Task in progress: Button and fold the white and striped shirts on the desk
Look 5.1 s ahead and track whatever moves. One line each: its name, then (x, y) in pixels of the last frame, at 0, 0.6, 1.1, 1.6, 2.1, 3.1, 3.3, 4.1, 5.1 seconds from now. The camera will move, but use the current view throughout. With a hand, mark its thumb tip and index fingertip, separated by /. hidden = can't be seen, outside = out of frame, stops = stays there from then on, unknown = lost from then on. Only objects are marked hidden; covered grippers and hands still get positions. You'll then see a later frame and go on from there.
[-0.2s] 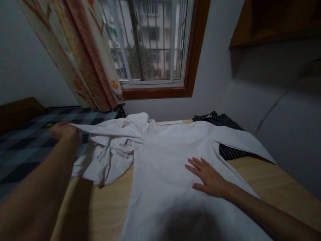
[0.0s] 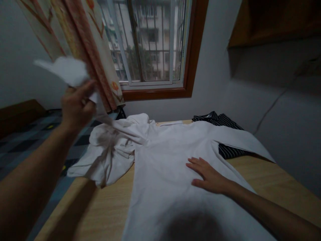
white long-sleeved shirt: (181, 173) (183, 181) (185, 182) (183, 179) (182, 175) (184, 179) (184, 182) (182, 179) (180, 174)
left hand: (94, 104)/(95, 95) (153, 170)/(155, 154) (146, 146)/(145, 148) (125, 150)/(128, 139) (146, 128)/(144, 128) (150, 225)/(146, 214) (149, 238)/(141, 240) (143, 128)/(141, 129) (145, 128)/(141, 126)
right hand: (191, 180)/(186, 161) (193, 155)/(191, 145) (231, 139)/(230, 138) (208, 198)/(194, 200) (207, 197)/(197, 196) (202, 198)/(197, 199) (207, 215)/(202, 219) (183, 185)/(180, 174) (186, 191)/(182, 179)

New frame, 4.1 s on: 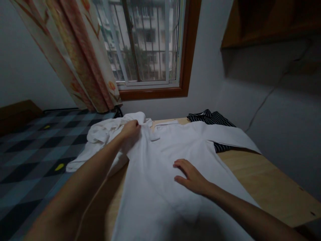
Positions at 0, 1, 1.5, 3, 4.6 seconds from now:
left hand: (139, 126)/(137, 127) (141, 125)/(137, 124) (132, 136)/(127, 130) (142, 148)/(136, 142) (167, 166)/(171, 151)
right hand: (176, 176)/(173, 166) (179, 182)/(175, 171) (178, 185)/(173, 173) (189, 169)/(184, 161) unknown

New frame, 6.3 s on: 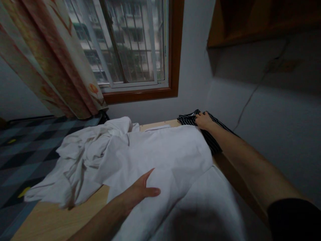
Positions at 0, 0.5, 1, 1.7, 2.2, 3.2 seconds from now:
white long-sleeved shirt: (168, 179) (168, 182) (166, 181) (166, 180) (166, 182) (166, 187)
left hand: (161, 192)/(165, 171) (158, 190)/(160, 174) (151, 194)/(154, 178) (145, 194)/(147, 179) (160, 234)/(168, 198) (126, 180)/(130, 167)
right hand: (197, 123)/(196, 124) (196, 129)/(197, 130) (192, 126)/(194, 127) (191, 123)/(193, 124) (192, 153)/(192, 142) (166, 172)/(164, 158)

